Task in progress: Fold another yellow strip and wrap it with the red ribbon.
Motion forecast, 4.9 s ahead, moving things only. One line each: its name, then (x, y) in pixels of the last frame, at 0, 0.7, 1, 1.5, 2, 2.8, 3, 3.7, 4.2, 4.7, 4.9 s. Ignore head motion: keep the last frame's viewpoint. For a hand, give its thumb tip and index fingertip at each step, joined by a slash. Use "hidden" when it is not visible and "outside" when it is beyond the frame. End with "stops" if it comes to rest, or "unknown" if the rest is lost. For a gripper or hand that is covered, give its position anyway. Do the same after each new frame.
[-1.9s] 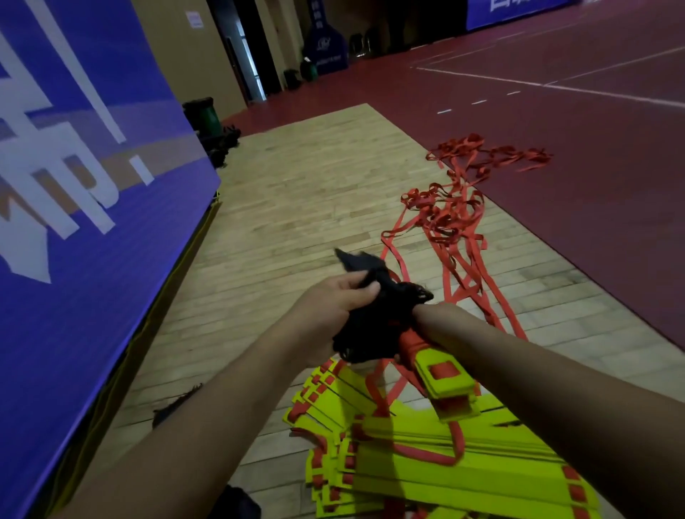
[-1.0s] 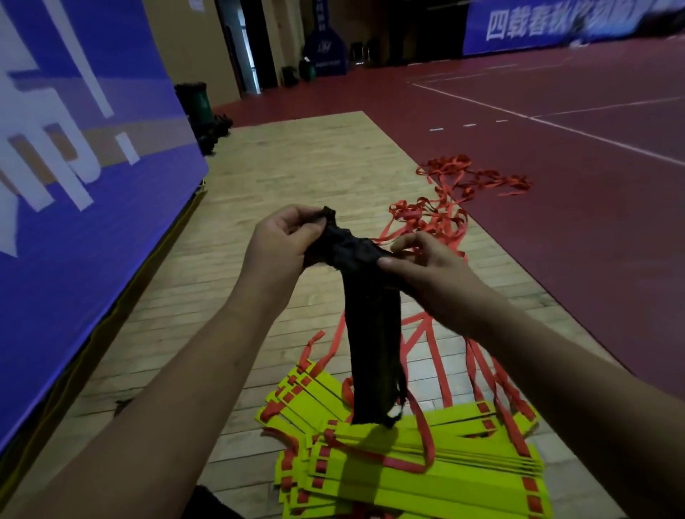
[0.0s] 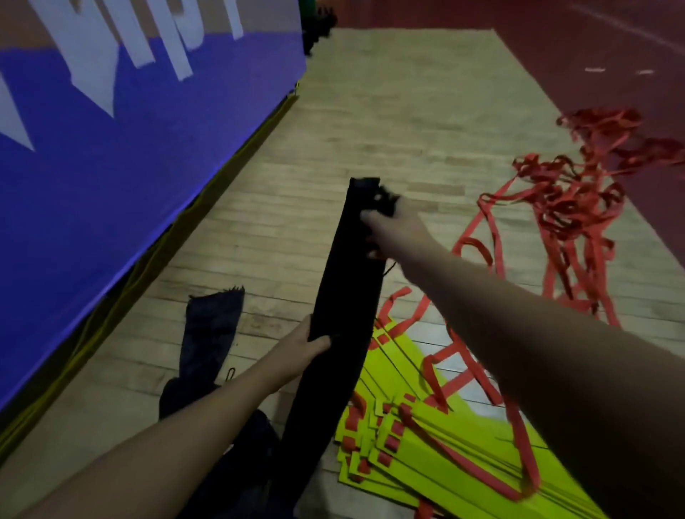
black drawstring bag: (337, 342) outside stops
yellow strips with red ribbon: (482, 465) (520, 504) outside (511, 516) (534, 445) (640, 353) (619, 331) (560, 344) (572, 322) (559, 334) (557, 332)
left hand: (333, 340)/(336, 319) (378, 375)/(373, 365) (422, 450)/(407, 407) (429, 482)/(419, 422) (438, 419)/(433, 428) (595, 260)/(535, 316) (641, 237)/(663, 286) (523, 261)/(553, 278) (606, 270)/outside outside outside
right hand: (360, 209)/(367, 207) (447, 430)/(450, 439) (516, 494)/(520, 511) outside (600, 437)/(596, 434) unknown

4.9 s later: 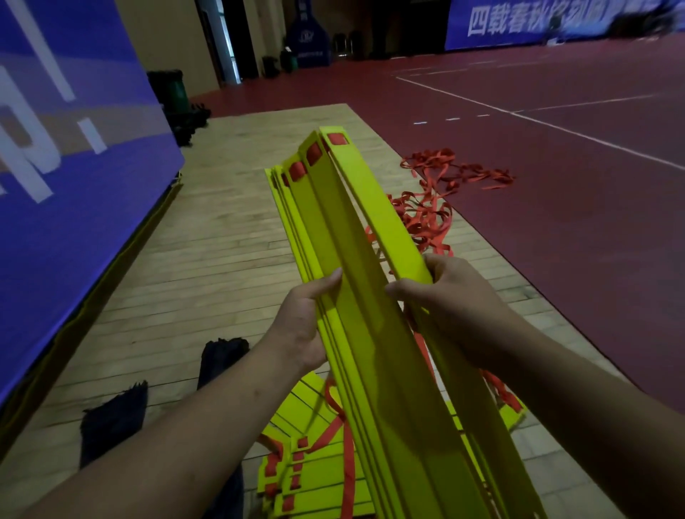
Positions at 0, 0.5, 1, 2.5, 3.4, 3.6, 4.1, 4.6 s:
yellow strips with red ribbon: (380, 326) (370, 329) (359, 332) (355, 335) (353, 342) (360, 334) (378, 325) (397, 316)
left hand: (347, 274)/(368, 279) (333, 275)/(350, 271) (329, 277)/(358, 283) (322, 242)/(350, 275) (321, 244)/(329, 259) (329, 245)/(331, 260) (325, 248)/(324, 252) (253, 223)/(271, 236)
right hand: (382, 284)/(383, 271) (376, 310)/(377, 299) (377, 314)/(368, 310) (351, 307)/(350, 300) (333, 358)/(342, 341) (328, 358)/(347, 324) (393, 355)/(393, 352) (430, 361)/(440, 359)

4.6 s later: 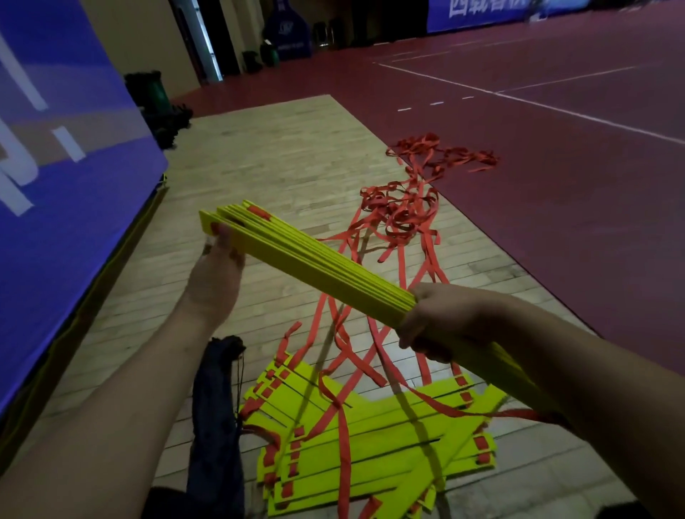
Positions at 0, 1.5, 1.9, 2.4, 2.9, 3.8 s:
yellow strips with red ribbon: (369, 300) (482, 239) (478, 255) (393, 312) (445, 356) (433, 337)
left hand: (222, 219)/(245, 231) (391, 348)/(370, 316) (382, 319)/(369, 295) (329, 338)/(332, 310) (340, 335)/(359, 287) (300, 266)/(282, 258)
right hand: (401, 341)/(410, 338) (456, 224)/(469, 226) (458, 232)/(457, 237) (397, 341)/(392, 300) (394, 372)/(402, 373) (398, 359)/(405, 355)

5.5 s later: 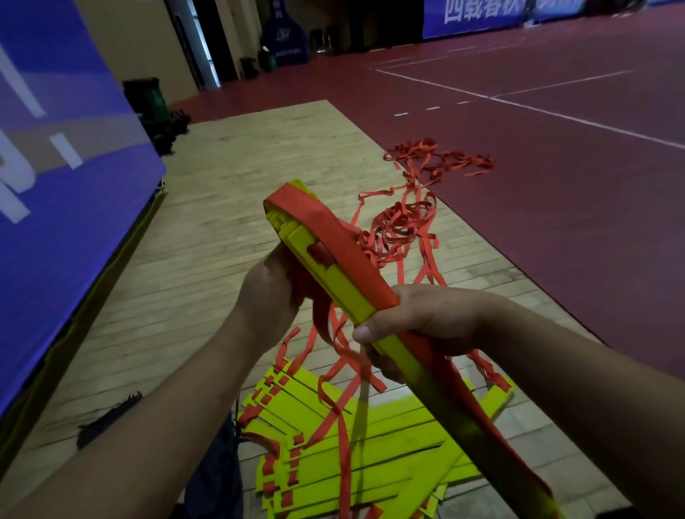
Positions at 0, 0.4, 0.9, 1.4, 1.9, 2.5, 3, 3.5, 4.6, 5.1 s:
yellow strips with red ribbon: (385, 326) (395, 324) (374, 320) (379, 325) (394, 325) (350, 316) (358, 322) (342, 323) (337, 323) (335, 323)
left hand: (293, 271)/(294, 265) (300, 223)/(355, 250) (318, 239)/(322, 270) (311, 241)/(324, 244) (333, 234)/(331, 270) (306, 245)/(316, 245) (299, 241)/(315, 274) (306, 235)/(306, 256) (293, 241)/(290, 254) (294, 239)/(324, 248)
right hand: (358, 341)/(364, 344) (353, 324)/(365, 328) (338, 325)/(353, 300) (349, 326)/(331, 349) (337, 310)/(350, 301) (335, 277)/(324, 305) (320, 292)/(322, 315) (302, 310)/(316, 289) (298, 289)/(318, 301) (318, 276)/(314, 348)

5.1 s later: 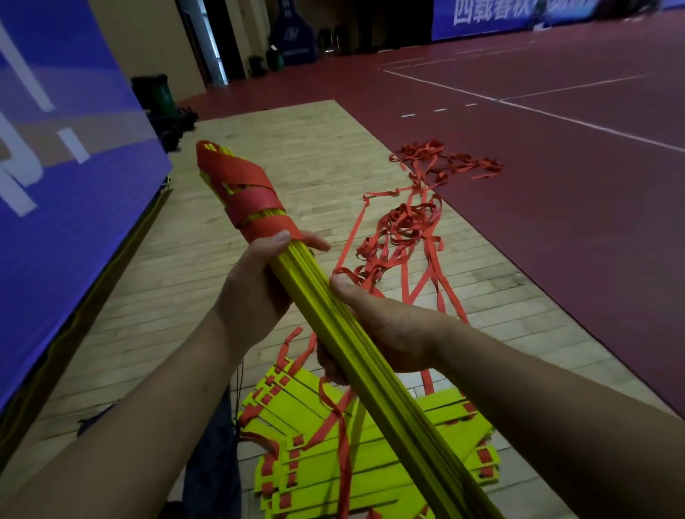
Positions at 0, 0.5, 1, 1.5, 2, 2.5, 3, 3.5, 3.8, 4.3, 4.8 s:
yellow strips with red ribbon: (340, 326) (363, 339) (353, 336) (339, 318) (342, 306) (361, 308) (360, 314) (334, 300) (350, 304) (349, 319) (340, 315)
left hand: (302, 239)/(330, 249) (326, 268)/(313, 291) (291, 241)/(293, 273) (290, 225)/(299, 282) (315, 220)/(313, 244) (312, 212)/(319, 257) (310, 230)/(309, 278) (285, 227)/(302, 232) (287, 219)/(308, 265) (322, 247)/(313, 275) (298, 229)/(308, 264)
right hand: (325, 278)/(318, 352) (314, 329)/(330, 330) (309, 315)/(322, 316) (312, 330)/(321, 338) (309, 299)/(320, 295) (326, 304)/(334, 306) (329, 308)/(340, 300) (323, 278)/(312, 324) (319, 282)/(328, 313) (328, 327)/(337, 304) (315, 340)/(322, 319)

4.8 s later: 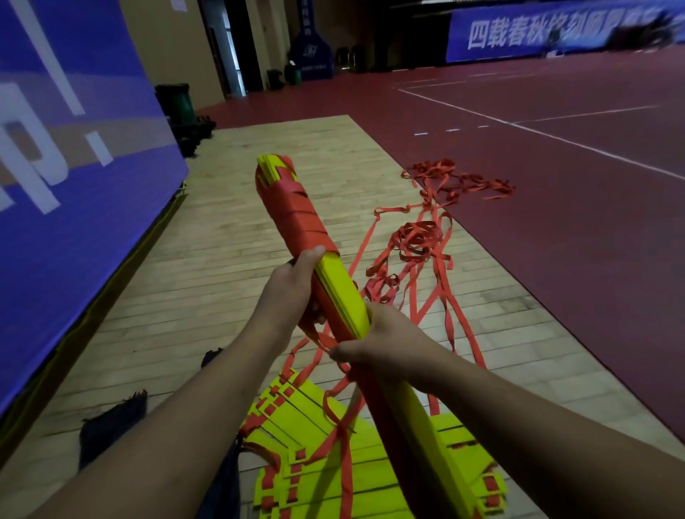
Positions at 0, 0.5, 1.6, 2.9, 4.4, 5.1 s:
yellow strips with red ribbon: (359, 332) (365, 330) (371, 334) (386, 329) (382, 353) (366, 318)
left hand: (322, 245)/(329, 279) (330, 251)/(343, 271) (319, 238)/(331, 261) (337, 252)/(338, 301) (365, 281)/(352, 311) (306, 228)/(323, 258)
right hand: (333, 355)/(340, 334) (336, 343)/(336, 323) (336, 323)/(340, 321) (347, 317)/(356, 313) (338, 339)/(359, 322) (348, 279)/(341, 329)

